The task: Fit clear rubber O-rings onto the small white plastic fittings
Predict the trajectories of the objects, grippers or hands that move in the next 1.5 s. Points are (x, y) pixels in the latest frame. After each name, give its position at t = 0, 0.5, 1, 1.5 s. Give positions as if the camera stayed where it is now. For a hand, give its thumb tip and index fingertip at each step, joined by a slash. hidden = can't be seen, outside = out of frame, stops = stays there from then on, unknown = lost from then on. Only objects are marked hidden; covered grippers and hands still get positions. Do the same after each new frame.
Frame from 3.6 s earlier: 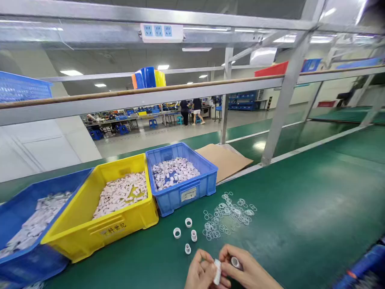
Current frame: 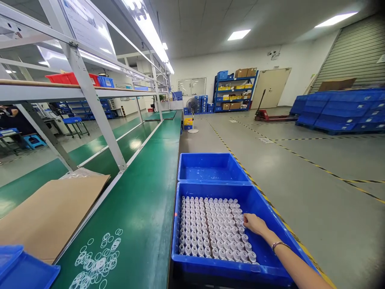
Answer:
right hand: (243, 222)/(246, 224) (242, 218)/(243, 219) outside outside

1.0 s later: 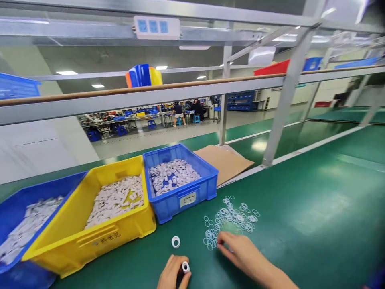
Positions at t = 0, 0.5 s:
right hand: (224, 245)/(223, 248) (180, 243)/(174, 236)

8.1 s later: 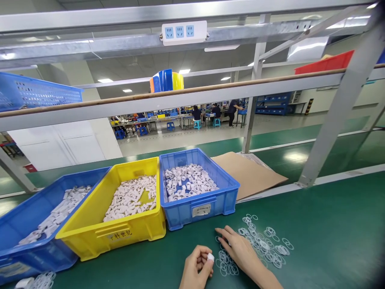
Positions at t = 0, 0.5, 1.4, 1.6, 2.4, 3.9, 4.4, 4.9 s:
white plastic fitting: hidden (226, 245) (223, 251) (224, 241) (226, 241) (213, 267) stops
white plastic fitting: (210, 258) (209, 257) (205, 257) (206, 256) (195, 253) stops
left hand: (212, 257)/(213, 255) (211, 258)/(209, 246) (204, 251)/(204, 251) (206, 251)/(205, 251) (200, 254)/(201, 242) (217, 268)/(215, 266) (218, 267)/(216, 265) (215, 267)/(213, 253)
right hand: (222, 237)/(217, 232) (214, 242)/(215, 248) (210, 249)/(212, 256) (215, 234)/(211, 239) (223, 224)/(214, 226) (227, 243)/(226, 247) (225, 242)/(225, 246) (215, 251)/(217, 256)

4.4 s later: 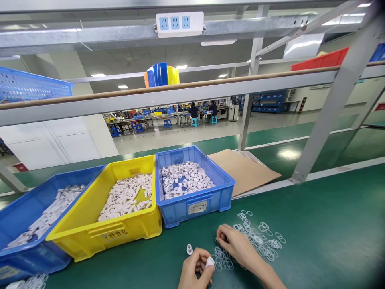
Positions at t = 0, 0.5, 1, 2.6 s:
white plastic fitting: (209, 263) (209, 262) (207, 260) (191, 251)
left hand: (213, 263)/(211, 261) (211, 263)/(208, 249) (210, 262)/(207, 247) (190, 246)/(195, 247)
right hand: (220, 238)/(220, 241) (211, 247)/(212, 252) (211, 247)/(213, 252) (210, 237)/(217, 248)

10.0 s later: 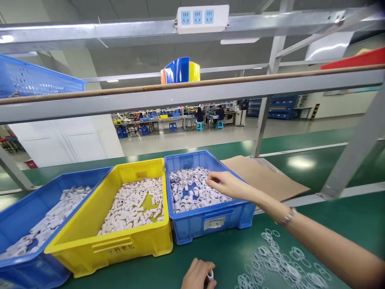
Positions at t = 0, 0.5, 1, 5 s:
right hand: (210, 181)/(213, 189) (194, 188)/(198, 187) (192, 177)/(193, 179) unknown

